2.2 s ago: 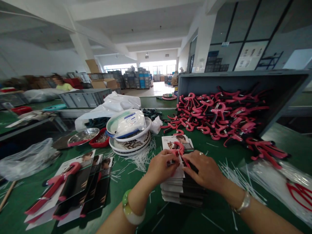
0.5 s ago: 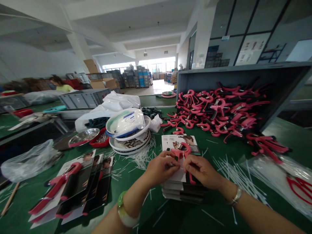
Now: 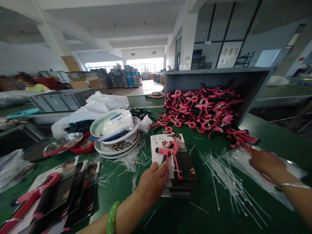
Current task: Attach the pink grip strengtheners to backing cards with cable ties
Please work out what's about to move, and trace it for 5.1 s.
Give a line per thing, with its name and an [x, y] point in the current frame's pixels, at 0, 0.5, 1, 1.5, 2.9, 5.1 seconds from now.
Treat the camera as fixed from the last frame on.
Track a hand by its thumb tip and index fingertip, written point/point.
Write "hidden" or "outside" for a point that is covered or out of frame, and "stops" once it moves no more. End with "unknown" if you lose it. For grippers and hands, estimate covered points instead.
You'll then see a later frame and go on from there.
pink and black grip strengthener: [171, 155] [171, 156] [173, 155] [171, 154] [164, 156] [15, 200]
printed backing card: [173, 160] [173, 160] [173, 160] [173, 160] [169, 161] [22, 200]
red-handled scissors: [263, 174] [263, 170] [193, 163] [182, 156] [175, 158] [255, 165]
left hand: [159, 175]/[167, 170] [171, 161]/[168, 162] [169, 154]/[167, 161] [171, 156]/[169, 161] [164, 161]/[163, 159] [161, 155]/[156, 152]
right hand: [242, 148]/[247, 155] [264, 166]/[259, 167] [195, 165]/[187, 156] [188, 154]/[180, 150] [183, 171]/[176, 160] unknown

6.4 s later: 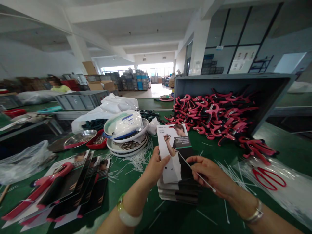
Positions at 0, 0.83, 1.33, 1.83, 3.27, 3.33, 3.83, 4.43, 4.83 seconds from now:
printed backing card: [176, 153] [179, 154] [190, 170] [179, 157] [179, 154] [180, 154] [178, 154] [178, 158] [178, 158]
white cable tie: [196, 171] [196, 175] hidden hidden [177, 137] hidden hidden hidden hidden
left hand: [172, 155]/[166, 147] [184, 163]/[181, 157] [180, 171]/[182, 167] [168, 157]/[173, 154] [173, 153]/[174, 153] [174, 153]/[175, 153] [175, 151]/[172, 149] [167, 163]/[163, 154] [168, 165]/[162, 155]
right hand: [189, 166]/[187, 162] [184, 158]/[189, 158] [189, 158]/[188, 159] [176, 150]/[176, 151] [195, 140]/[193, 131] [188, 150]/[184, 141] [202, 141]/[201, 141] [225, 165]/[227, 171] [229, 176]/[229, 180]

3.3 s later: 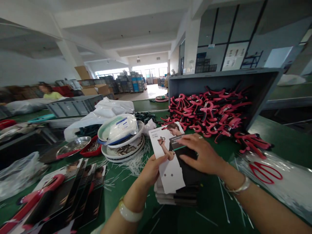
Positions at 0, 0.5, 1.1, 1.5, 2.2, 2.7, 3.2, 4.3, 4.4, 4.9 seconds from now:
printed backing card: [175, 157] [173, 157] [175, 160] [174, 161] [172, 159] [171, 159] [169, 159] [177, 153] [177, 153] [180, 159]
white cable tie: hidden hidden hidden hidden hidden [169, 147] [168, 144] [181, 141] [181, 142] [183, 146]
white cable tie: hidden hidden hidden hidden [223, 150] [184, 169] [175, 172] [176, 160] [176, 160] [164, 160]
left hand: [168, 156]/[169, 156] [170, 153]/[167, 151] [163, 166]/[159, 156] [164, 168]/[158, 158] [163, 164]/[159, 156] [163, 165]/[159, 156] [165, 174]/[158, 153] [175, 164]/[172, 159] [174, 162]/[171, 158] [170, 156]/[162, 154]
right hand: [182, 152]/[178, 142] [196, 141]/[196, 141] [222, 163]/[224, 169] [226, 174]/[227, 177] [225, 158]/[227, 165] [192, 175]/[199, 181] [183, 176]/[190, 180] [178, 167]/[184, 166] [178, 167]/[183, 165] [180, 159]/[178, 158]

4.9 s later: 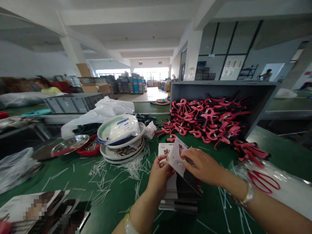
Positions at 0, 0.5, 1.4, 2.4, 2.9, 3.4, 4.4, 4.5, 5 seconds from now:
printed backing card: [183, 162] [181, 159] [185, 155] [172, 163] [174, 162] [178, 163] [174, 167] stops
white cable tie: [167, 162] [164, 163] [183, 164] [162, 170] [159, 163] [156, 165] hidden hidden hidden
pink and black grip strengthener: hidden hidden hidden hidden hidden hidden [190, 155] [190, 155] [186, 140]
left hand: [174, 160]/[164, 157] [172, 158]/[160, 153] [183, 161]/[182, 163] [164, 171]/[164, 170] [161, 167]/[161, 163] [162, 173]/[160, 164] stops
right hand: [183, 163]/[181, 161] [183, 171]/[179, 163] [191, 169]/[190, 158] [174, 183]/[164, 178] [174, 183]/[169, 174] unknown

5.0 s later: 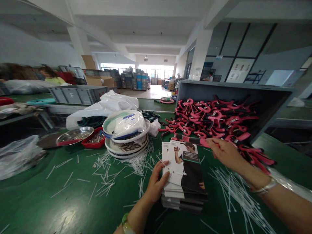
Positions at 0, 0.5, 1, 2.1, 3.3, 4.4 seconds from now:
pink and black grip strengthener: [196, 141] [182, 165] [183, 165] [186, 166] [182, 165] [184, 165]
left hand: [167, 173]/[168, 164] [164, 172]/[165, 160] [176, 164]/[175, 153] [182, 179]/[183, 179] [183, 150]/[182, 148] [184, 158]/[187, 158]
right hand: [207, 142]/[205, 146] [194, 176]/[191, 167] [193, 177]/[186, 173] [191, 173]/[188, 173] [187, 161]/[184, 162] [184, 159]/[188, 157]

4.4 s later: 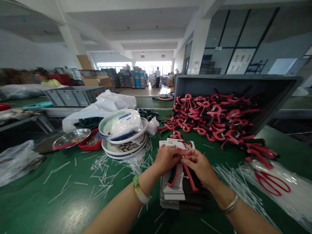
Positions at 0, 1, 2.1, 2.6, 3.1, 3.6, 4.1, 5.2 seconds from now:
left hand: [182, 157]/[185, 156] [181, 157]/[185, 157] [179, 153]/[180, 153] [180, 156]/[183, 158] [176, 163]/[176, 158] [180, 164]/[178, 160] [181, 163]/[183, 157] [168, 175]/[173, 172]
right hand: [181, 158]/[186, 155] [182, 158]/[187, 155] [180, 158]/[178, 156] [176, 158]/[176, 159] [181, 159]/[178, 160] [182, 170]/[181, 172] [188, 176]/[181, 178] [178, 172]/[176, 165]

